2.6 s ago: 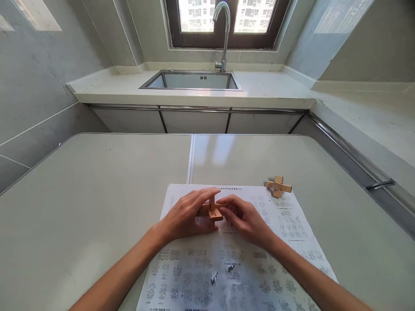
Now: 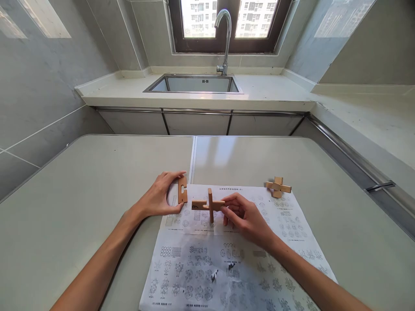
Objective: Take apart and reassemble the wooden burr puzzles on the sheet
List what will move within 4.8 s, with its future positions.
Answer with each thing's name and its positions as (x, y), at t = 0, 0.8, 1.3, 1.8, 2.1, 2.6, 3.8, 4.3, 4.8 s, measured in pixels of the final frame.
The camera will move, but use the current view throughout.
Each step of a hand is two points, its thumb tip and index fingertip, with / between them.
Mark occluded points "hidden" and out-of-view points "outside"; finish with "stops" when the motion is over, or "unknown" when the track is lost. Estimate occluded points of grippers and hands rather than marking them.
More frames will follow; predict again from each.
flat wooden piece with side notch: (206, 206) (203, 207) (208, 212) (208, 219) (208, 216) (208, 214) (209, 217) (212, 214) (210, 200)
flat wooden piece with closed slot: (211, 206) (208, 207) (213, 214) (212, 221) (223, 221) (226, 219) (227, 221) (236, 215) (234, 208)
left hand: (181, 203)/(186, 174) (194, 195)/(196, 187) (208, 204)/(206, 214) (209, 206)/(208, 218) (209, 204)/(208, 216) (208, 202)/(208, 214) (209, 204)/(209, 215) (210, 203)/(208, 215) (206, 195)/(204, 206)
right hand: (221, 208)/(222, 207) (222, 207)/(223, 208) (231, 222)/(217, 202) (234, 234)/(222, 210) (232, 221)/(229, 212) (233, 213)/(228, 211) (234, 219)/(229, 211) (236, 207)/(237, 204) (235, 203)/(233, 189)

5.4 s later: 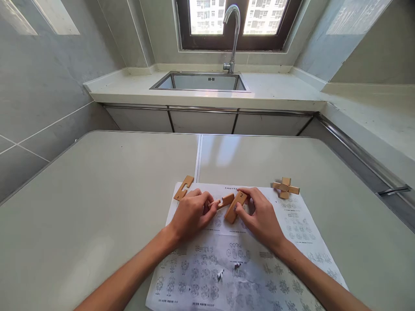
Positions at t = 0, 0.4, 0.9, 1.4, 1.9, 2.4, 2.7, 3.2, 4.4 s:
flat wooden piece with side notch: (222, 202) (221, 206) (213, 214) (199, 203) (187, 193) stops
flat wooden piece with closed slot: (235, 207) (233, 211) (222, 212) (208, 203) (200, 191) stops
pale notched wooden bar: (292, 189) (292, 189) (292, 189) (292, 189) (292, 189) (292, 189) (292, 189) (287, 186) (283, 187)
pale wooden bar with circular mark: (279, 185) (279, 185) (279, 185) (279, 185) (279, 185) (279, 185) (279, 185) (279, 182) (270, 182)
left hand: (216, 202)/(211, 210) (216, 206)/(211, 212) (224, 223)/(230, 206) (209, 210)/(217, 198) (209, 206)/(218, 209) (218, 218)/(222, 224) stops
right hand: (238, 203)/(236, 193) (237, 205)/(234, 196) (235, 211)/(228, 199) (236, 210)/(229, 199) (235, 207)/(229, 204) (241, 195)/(237, 198) (252, 186)/(248, 191) (288, 174)/(280, 192) (268, 185)/(264, 199)

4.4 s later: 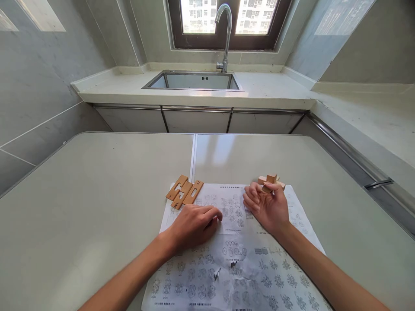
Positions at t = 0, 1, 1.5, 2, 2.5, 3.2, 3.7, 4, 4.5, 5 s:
pale notched wooden bar: (271, 183) (227, 227) (225, 230) (219, 224) (219, 223) (218, 219) (218, 219) (211, 205) stops
pale notched wooden bar: (276, 185) (235, 223) (233, 229) (226, 221) (212, 221) (222, 216) (219, 206) (222, 197) (220, 196) (208, 188)
pale wooden bar with circular mark: (264, 181) (221, 218) (220, 225) (218, 215) (222, 220) (212, 218) (226, 200) (230, 191) (224, 202) (228, 194)
left hand: (213, 217)/(218, 223) (217, 244)/(213, 232) (226, 254)/(229, 214) (223, 243)/(220, 214) (222, 237)/(217, 213) (221, 234)/(216, 210) (222, 225)/(216, 203) (218, 213)/(213, 188) (213, 206)/(211, 209) (204, 195)/(200, 204)
right hand: (262, 184)/(258, 197) (231, 230)/(234, 237) (230, 228)/(231, 235) (225, 226)/(223, 223) (224, 222)/(223, 216) (226, 218)/(224, 214) (231, 207)/(229, 201) (234, 201)/(231, 196) (229, 210)/(226, 205) (233, 204)/(239, 204)

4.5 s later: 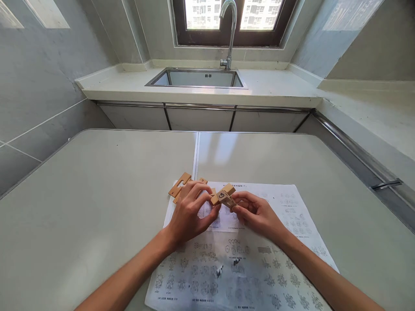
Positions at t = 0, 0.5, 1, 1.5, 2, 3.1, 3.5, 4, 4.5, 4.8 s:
pale notched wooden bar: (222, 194) (210, 186) (215, 191) (229, 205) (240, 204) (215, 206) (216, 191) (211, 198) stops
pale wooden bar with circular mark: (227, 200) (231, 192) (226, 201) (220, 196) (219, 199) hidden hidden (204, 197) stops
left hand: (216, 203)/(213, 206) (207, 193)/(203, 201) (211, 197)/(207, 204) (221, 212)/(220, 212) (223, 217)/(229, 211) (216, 207)/(223, 202) (216, 207)/(222, 204) (226, 231)/(229, 233) stops
right hand: (232, 207)/(229, 203) (236, 202)/(241, 202) (230, 210)/(239, 213) (236, 200)/(231, 200) (246, 189)/(240, 201) (231, 212)/(223, 201) (232, 211)/(224, 205) (232, 209)/(227, 211) stops

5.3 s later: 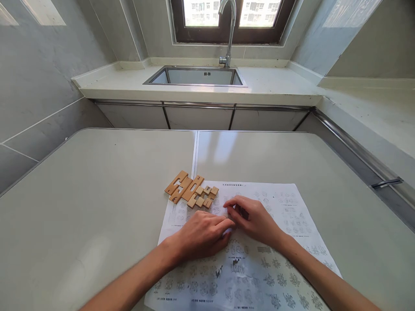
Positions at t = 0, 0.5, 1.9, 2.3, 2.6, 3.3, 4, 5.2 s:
flat wooden piece with C-shaped notch: (176, 181) (176, 181) (181, 179) (182, 177) (183, 176) (166, 192) (186, 232) (181, 235)
flat wooden piece with side notch: (181, 189) (181, 189) (187, 185) (188, 185) (189, 184) (172, 202) (191, 253) (189, 260)
flat wooden piece with closed slot: (193, 187) (193, 187) (191, 187) (193, 186) (192, 187) (177, 203) (200, 254) (205, 266)
left hand: (226, 230)/(228, 233) (226, 230)/(229, 233) (189, 183)/(174, 185) (193, 186)/(177, 193) (191, 188)/(176, 192) (175, 204)/(161, 207) (198, 251)/(180, 250) (179, 275)/(173, 283)
right hand: (231, 209)/(226, 211) (230, 209)/(225, 211) (232, 209)/(225, 212) (231, 209)/(225, 211) (231, 209)/(225, 212) (231, 209)/(225, 212) (230, 216)/(223, 219) (218, 270)/(214, 254)

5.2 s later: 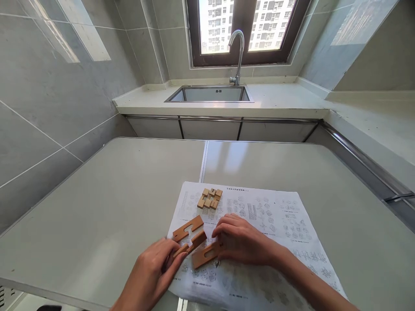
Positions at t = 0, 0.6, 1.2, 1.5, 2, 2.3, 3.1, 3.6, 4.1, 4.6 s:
flat wooden piece with side notch: (194, 243) (204, 233) (208, 226) stops
flat wooden piece with closed slot: (207, 254) (219, 213) (218, 208) (215, 210) (214, 212) (214, 212) (209, 219) stops
left hand: (185, 255)/(180, 263) (198, 242)/(191, 256) (202, 230)/(197, 244) (202, 229)/(196, 244) (202, 231)/(196, 245) (202, 230)/(196, 245) (204, 231)/(197, 246) (205, 231)/(199, 247) (204, 229)/(203, 243) (205, 233)/(202, 246)
right hand: (218, 257)/(215, 243) (225, 217)/(223, 221) (225, 220)/(216, 208) (226, 223)/(216, 208) (227, 226)/(214, 210) (225, 225)/(215, 208) (222, 230)/(209, 216) (223, 229)/(208, 214) (218, 231)/(207, 214) (221, 228)/(211, 211)

